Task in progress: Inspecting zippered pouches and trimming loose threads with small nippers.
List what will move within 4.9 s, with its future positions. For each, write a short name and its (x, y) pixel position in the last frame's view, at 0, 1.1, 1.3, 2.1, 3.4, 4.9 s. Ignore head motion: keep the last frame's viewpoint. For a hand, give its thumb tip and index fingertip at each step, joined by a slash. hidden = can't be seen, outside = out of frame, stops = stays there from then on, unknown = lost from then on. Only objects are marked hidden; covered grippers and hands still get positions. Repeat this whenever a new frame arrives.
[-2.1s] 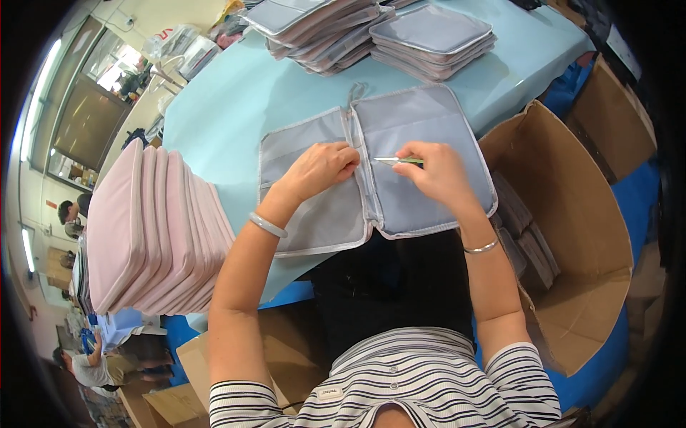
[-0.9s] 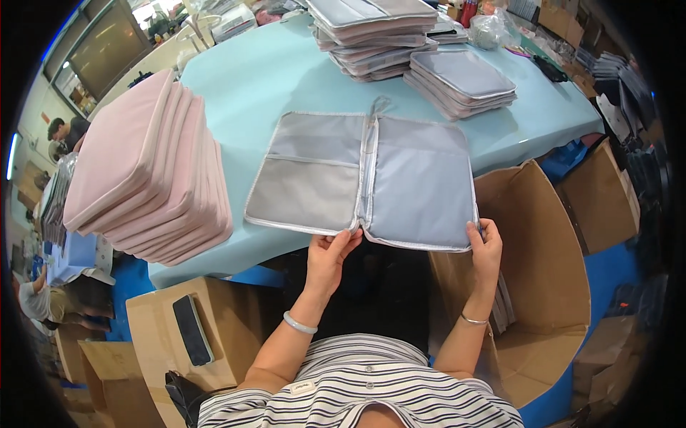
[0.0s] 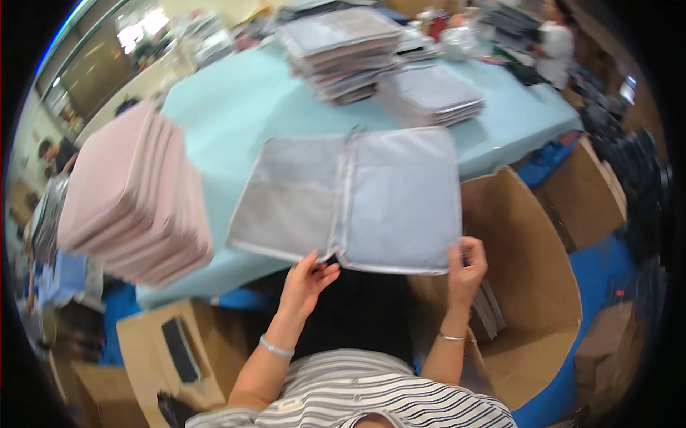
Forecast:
pink zippered pouch with gray lining: (348, 200) (354, 200) (350, 202) (368, 216) (353, 220) (340, 219)
small thread nippers: (465, 257) (464, 279) (464, 276) (494, 260) (470, 263) (428, 161)
left hand: (313, 254)/(320, 256) (331, 265)/(331, 262) (331, 263)/(329, 262) (246, 248)/(254, 250) (353, 164)/(349, 154) (355, 163)/(345, 158)
right hand: (453, 242)/(459, 244) (451, 267)/(462, 264) (451, 267)/(462, 264) (482, 254)/(486, 254) (458, 257)/(465, 258) (431, 166)/(438, 158)

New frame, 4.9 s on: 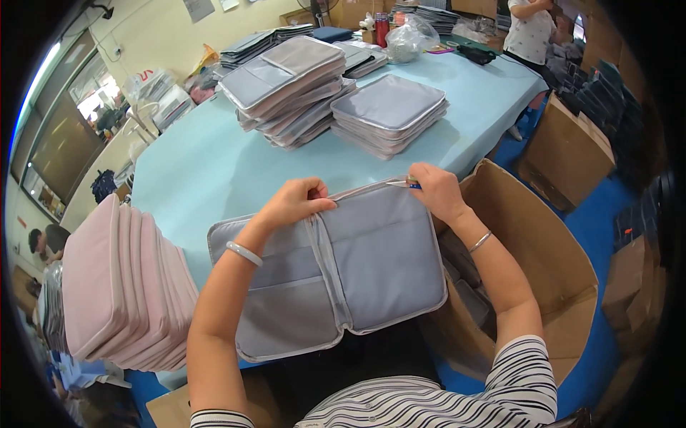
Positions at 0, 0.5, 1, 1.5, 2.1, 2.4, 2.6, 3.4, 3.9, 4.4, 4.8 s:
pink zippered pouch with gray lining: (330, 267) (332, 271) (336, 272) (337, 268) (351, 264) (353, 264) (350, 262) (332, 259) (319, 261) (365, 254) (382, 254)
small thread nippers: (405, 184) (417, 179) (421, 179) (434, 174) (437, 171) (438, 171) (442, 175) (413, 166) (418, 172) (417, 170) (416, 164)
left hand: (331, 207)/(320, 204) (324, 209)/(316, 206) (309, 218)/(312, 216) (307, 220)/(307, 209) (246, 211)/(243, 213) (251, 212)/(253, 208) (253, 209)/(253, 201) (326, 347)/(331, 338) (289, 315)/(276, 306) (344, 316)/(337, 281) (333, 272)/(314, 252)
right hand: (410, 188)/(415, 178) (415, 179)/(418, 171) (420, 180)/(421, 172) (430, 173)/(433, 167) (437, 172)/(439, 166) (438, 173)/(441, 167) (440, 176)/(442, 170) (411, 168)/(416, 162) (412, 177)/(416, 178) (407, 175)/(404, 178) (406, 169)/(404, 173)

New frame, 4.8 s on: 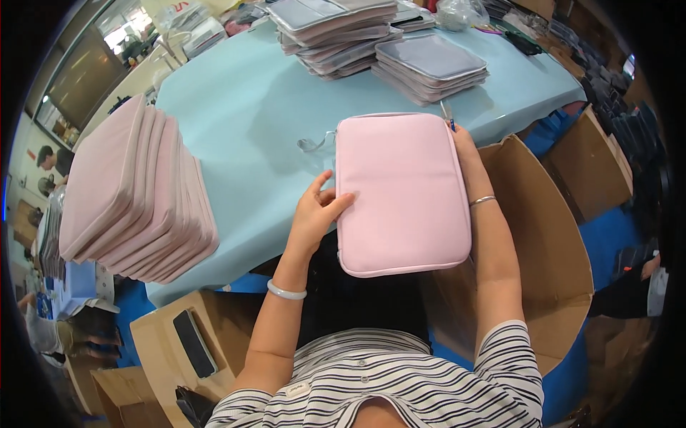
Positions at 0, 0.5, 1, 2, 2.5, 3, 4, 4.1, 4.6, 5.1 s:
pink zippered pouch with gray lining: (401, 194) (348, 158) (326, 156) (342, 158) (351, 180) (329, 171) (346, 175) (347, 177) (332, 174) (329, 181)
small thread nippers: (448, 118) (470, 95) (397, 212) (379, 226) (449, 188) (395, 225) (417, 191) (411, 196) (437, 184) (410, 207)
left hand: (352, 195)/(335, 176) (315, 168)/(310, 159) (304, 166)/(295, 165) (323, 187)/(311, 177) (309, 206)/(307, 187) (342, 215)/(342, 200) (316, 217)/(315, 204) (317, 216)/(315, 203) (249, 214)/(268, 200) (338, 227)/(343, 219)
right hand: (438, 120)/(434, 124) (452, 97)/(449, 97) (368, 214)/(391, 217) (375, 223)/(384, 225) (439, 185)/(448, 192) (400, 220)/(406, 220) (406, 192)/(410, 192) (401, 197)/(409, 198) (424, 185)/(426, 184) (406, 199)/(411, 200)

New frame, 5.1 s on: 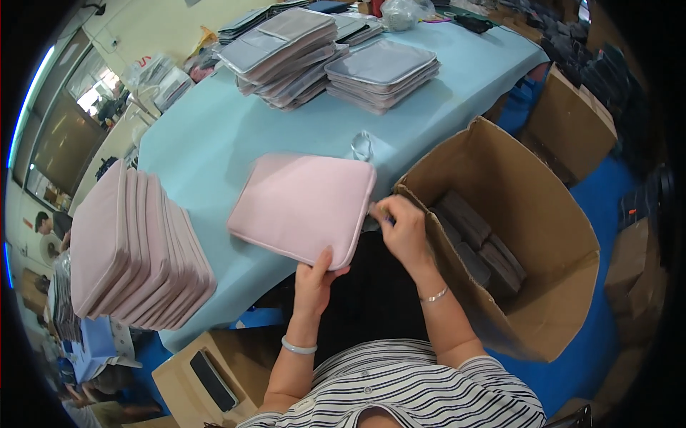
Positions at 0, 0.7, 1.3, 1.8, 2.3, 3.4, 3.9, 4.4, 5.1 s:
pink zippered pouch with gray lining: (305, 208) (290, 204) (290, 206) (312, 170) (289, 196) (290, 197) (291, 194) (290, 197) (279, 190)
small thread nippers: (387, 215) (368, 231) (364, 224) (410, 198) (366, 210) (396, 194) (413, 197) (368, 214) (366, 196)
left hand: (322, 248)/(327, 240) (306, 251)/(312, 245) (309, 263)/(316, 258) (279, 263)/(291, 254) (294, 253)/(299, 242) (284, 253)/(297, 247) (289, 255)/(283, 246) (252, 252)/(255, 229) (294, 250)/(298, 237)
right hand: (382, 208)/(386, 208) (367, 227)/(369, 223) (346, 234)/(348, 223) (377, 212)/(381, 191) (361, 213)/(355, 196) (376, 212)/(386, 204) (391, 207)/(394, 208) (346, 229)/(362, 222) (349, 204)/(354, 203)

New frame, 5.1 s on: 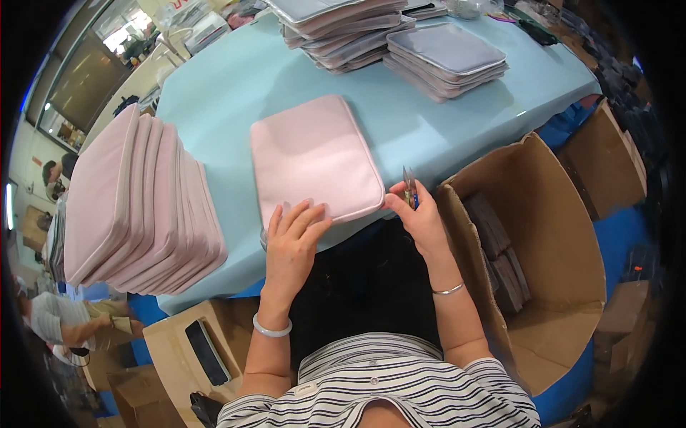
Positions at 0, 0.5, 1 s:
small thread nippers: (409, 189) (390, 205) (383, 224)
left hand: (320, 232)/(329, 220) (349, 225)/(356, 225) (355, 223)/(361, 218)
right hand: (390, 194)/(395, 193) (366, 216)/(377, 205) (385, 228)/(383, 227)

